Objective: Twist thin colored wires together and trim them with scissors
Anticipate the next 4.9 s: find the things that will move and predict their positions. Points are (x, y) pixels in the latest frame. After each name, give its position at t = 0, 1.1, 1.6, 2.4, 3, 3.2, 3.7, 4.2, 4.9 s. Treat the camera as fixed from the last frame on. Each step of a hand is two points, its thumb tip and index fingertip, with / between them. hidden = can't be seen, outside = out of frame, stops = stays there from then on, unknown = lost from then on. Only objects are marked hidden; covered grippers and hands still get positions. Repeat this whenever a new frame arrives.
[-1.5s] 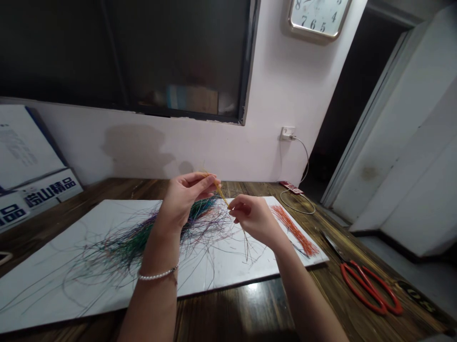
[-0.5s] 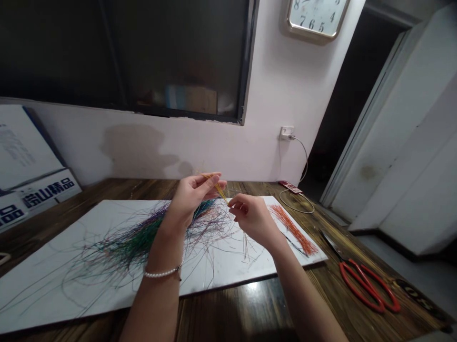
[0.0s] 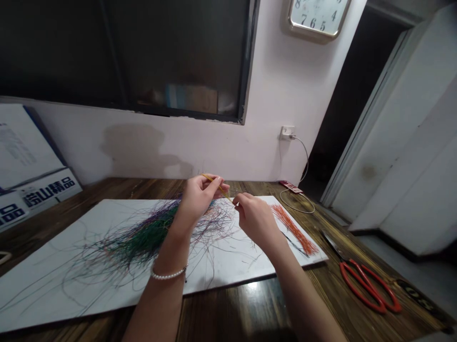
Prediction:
thin yellow wire strands: (226, 192) (221, 199) (224, 198) (230, 193) (231, 188) (229, 188) (225, 186) (223, 185) (216, 179)
left hand: (225, 177)/(224, 181) (214, 169)/(221, 170) (212, 169)/(222, 165) (225, 172)/(226, 166) (235, 185)/(235, 187) (232, 183)/(232, 186) (224, 177)/(224, 179) (220, 174)/(220, 177) (205, 168)/(205, 169)
right hand: (242, 207)/(234, 208) (231, 218)/(229, 216) (232, 219)/(233, 216) (238, 208)/(235, 206) (234, 205)/(238, 198) (235, 206)/(232, 202) (236, 206)/(228, 200) (244, 207)/(226, 210) (246, 198)/(235, 203)

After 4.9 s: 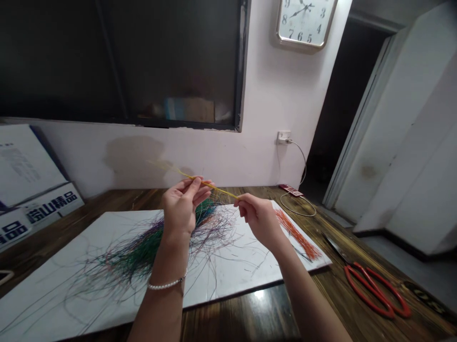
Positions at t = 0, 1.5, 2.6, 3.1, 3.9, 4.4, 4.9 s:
thin yellow wire strands: (214, 188) (217, 188) (212, 186) (208, 183) (235, 194) (242, 195) (284, 202)
left hand: (204, 178)/(203, 179) (212, 180)/(209, 185) (203, 177)/(201, 181) (203, 177)/(201, 181) (229, 185)/(226, 189) (212, 182)/(208, 185) (208, 184)/(206, 188)
right hand: (245, 205)/(234, 210) (250, 202)/(246, 209) (250, 202)/(254, 216) (261, 187)/(262, 184) (251, 203)/(244, 210) (264, 203)/(258, 210) (287, 205)/(280, 207)

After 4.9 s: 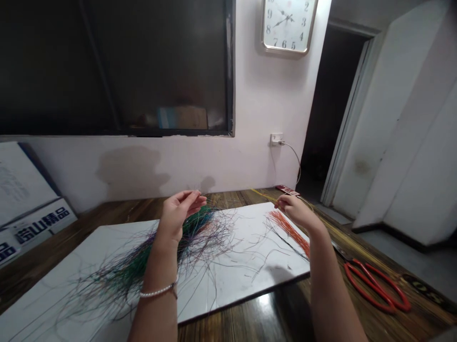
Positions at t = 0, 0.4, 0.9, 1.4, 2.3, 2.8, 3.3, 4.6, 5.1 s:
thin yellow wire strands: (280, 204) (302, 214) (307, 219) (304, 224) hidden hidden hidden hidden hidden
bundle of orange wires: (291, 232) (291, 232) (291, 232) (291, 232) (293, 230) (294, 232) (293, 228) (294, 222) (298, 204)
right hand: (283, 207)/(277, 210) (294, 211)/(295, 214) (297, 217)/(298, 218) (294, 220)/(294, 220) (283, 227)/(287, 226) (282, 231)/(285, 231) (282, 223)/(285, 222) (284, 218)/(286, 219) (289, 195)/(294, 202)

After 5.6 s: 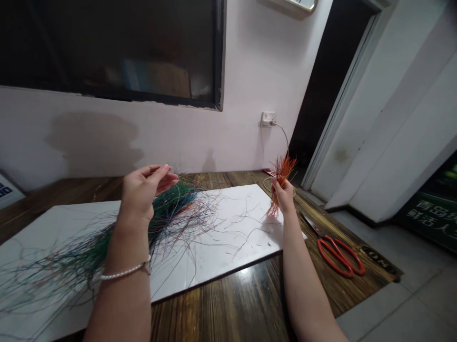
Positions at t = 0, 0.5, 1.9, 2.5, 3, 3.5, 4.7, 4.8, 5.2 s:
bundle of orange wires: (279, 186) (284, 185) (271, 189) (271, 189) (264, 184) (245, 186) (240, 188) stops
left hand: (173, 167)/(171, 171) (173, 168)/(171, 171) (189, 173)/(188, 177) (195, 175)/(194, 179) (238, 197)/(238, 199) (238, 203)/(241, 198) (237, 196)/(234, 192) (238, 196)/(232, 194) (234, 195)/(230, 180)
right hand: (273, 178)/(276, 185) (279, 175)/(281, 188) (263, 182)/(266, 190) (261, 181)/(264, 190) (255, 170)/(262, 181) (237, 173)/(243, 184) (229, 176)/(227, 184) (231, 175)/(230, 185) (234, 173)/(243, 188)

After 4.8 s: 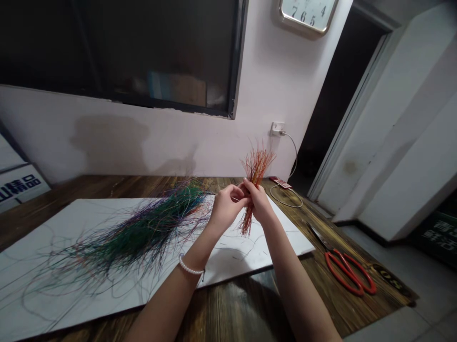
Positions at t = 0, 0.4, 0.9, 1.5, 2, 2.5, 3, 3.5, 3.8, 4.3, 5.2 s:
bundle of orange wires: (251, 193) (254, 193) (256, 196) (249, 201) (255, 196) (253, 201) (263, 197) (258, 201) (257, 203) (256, 202) (252, 200)
left hand: (249, 200)/(244, 198) (245, 200)/(242, 185) (243, 198)/(237, 177) (221, 176)/(227, 177) (216, 177)/(220, 181) stops
right hand: (244, 179)/(242, 190) (247, 178)/(254, 193) (246, 187)/(256, 198) (237, 204)/(247, 206) (247, 185)/(254, 197) (242, 194)/(245, 195) (255, 179)/(264, 189) (247, 190)/(259, 195) (249, 188)/(257, 193) (243, 193)/(254, 199) (240, 201)/(245, 205)

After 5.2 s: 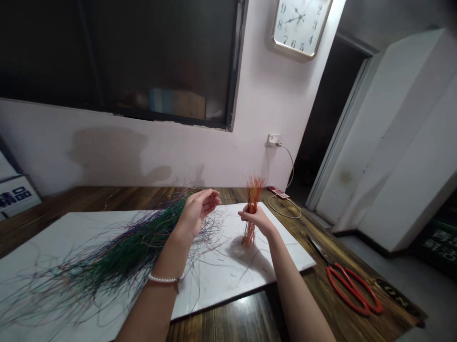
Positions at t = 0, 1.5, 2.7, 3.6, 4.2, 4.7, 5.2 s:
bundle of orange wires: (251, 213) (281, 226) hidden (275, 238) stops
left hand: (215, 191)/(218, 195) (218, 193)/(220, 197) (233, 219)/(236, 224) (201, 227)/(200, 232) (181, 227)/(184, 227) (188, 225)/(189, 222) (193, 221)/(193, 216)
right hand: (239, 213)/(244, 217) (274, 221)/(276, 222) (245, 199)/(240, 200) (245, 222)/(242, 225) (237, 224)/(236, 220) (233, 230)/(228, 230) (221, 229)/(213, 227)

